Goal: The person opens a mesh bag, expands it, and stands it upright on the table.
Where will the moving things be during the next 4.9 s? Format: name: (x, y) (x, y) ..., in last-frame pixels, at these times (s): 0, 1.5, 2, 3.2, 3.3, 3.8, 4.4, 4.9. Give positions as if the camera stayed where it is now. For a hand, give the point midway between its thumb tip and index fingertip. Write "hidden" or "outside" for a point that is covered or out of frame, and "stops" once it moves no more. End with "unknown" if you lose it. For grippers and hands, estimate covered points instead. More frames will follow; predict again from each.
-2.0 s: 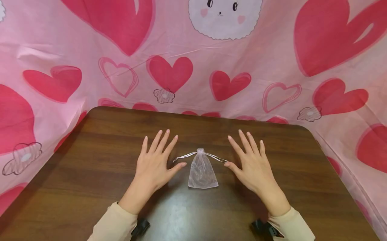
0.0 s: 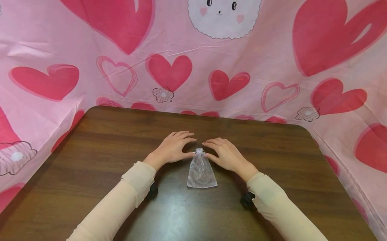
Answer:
left hand: (196, 149) (198, 157) (201, 158) (199, 157) (199, 157) (198, 158) (196, 159) (195, 156)
right hand: (203, 151) (204, 159) stops

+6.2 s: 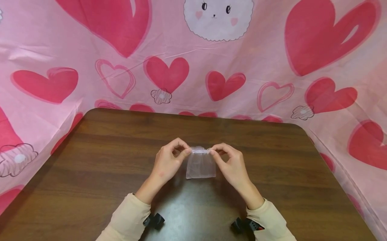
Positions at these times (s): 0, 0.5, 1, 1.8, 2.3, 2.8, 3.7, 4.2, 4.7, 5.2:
sheer white mesh drawstring bag: (201, 164) (200, 162) (200, 161) (201, 162) (202, 162) (203, 163) (198, 150) (199, 150) (203, 142) (205, 135)
right hand: (210, 153) (213, 151) (215, 151) (217, 152) (218, 152) (217, 152) (216, 147) (210, 157) (214, 148) (215, 148)

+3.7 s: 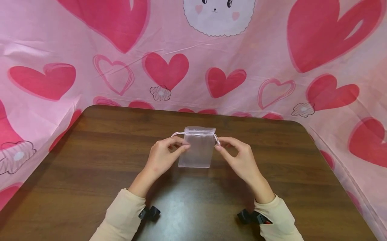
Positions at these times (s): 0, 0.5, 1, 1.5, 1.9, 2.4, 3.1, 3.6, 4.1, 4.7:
sheer white mesh drawstring bag: (198, 148) (199, 149) (203, 140) (205, 133) (206, 148) (202, 148) (204, 160) (203, 162) (203, 163) (201, 169)
left hand: (189, 147) (190, 148) (189, 147) (187, 143) (192, 148) (189, 145) (191, 150) (196, 155) (197, 156) (199, 162)
right hand: (216, 146) (210, 155) (215, 147) (215, 146) (219, 143) (220, 143) (215, 148) (210, 152) (208, 154) (203, 161)

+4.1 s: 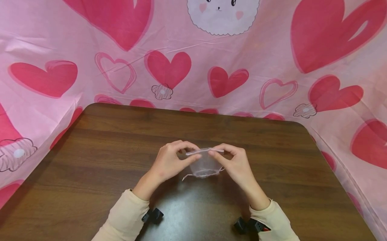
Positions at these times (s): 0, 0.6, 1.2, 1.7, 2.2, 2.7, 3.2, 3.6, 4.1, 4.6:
sheer white mesh drawstring bag: (205, 163) (203, 168) (205, 161) (201, 153) (199, 153) (204, 156) (202, 153) (205, 156) (202, 156) (204, 154)
right hand: (210, 154) (205, 161) (217, 147) (207, 154) (206, 157) (209, 153) (208, 153) (209, 155) (207, 155) (210, 154)

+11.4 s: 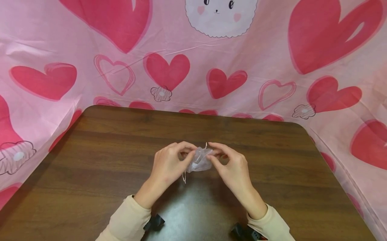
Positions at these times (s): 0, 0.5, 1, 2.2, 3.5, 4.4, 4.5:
sheer white mesh drawstring bag: (200, 160) (201, 164) (199, 161) (204, 167) (201, 164) (205, 165) (205, 166)
left hand: (195, 152) (199, 157) (196, 152) (201, 158) stops
right hand: (208, 152) (207, 155) (207, 158) stops

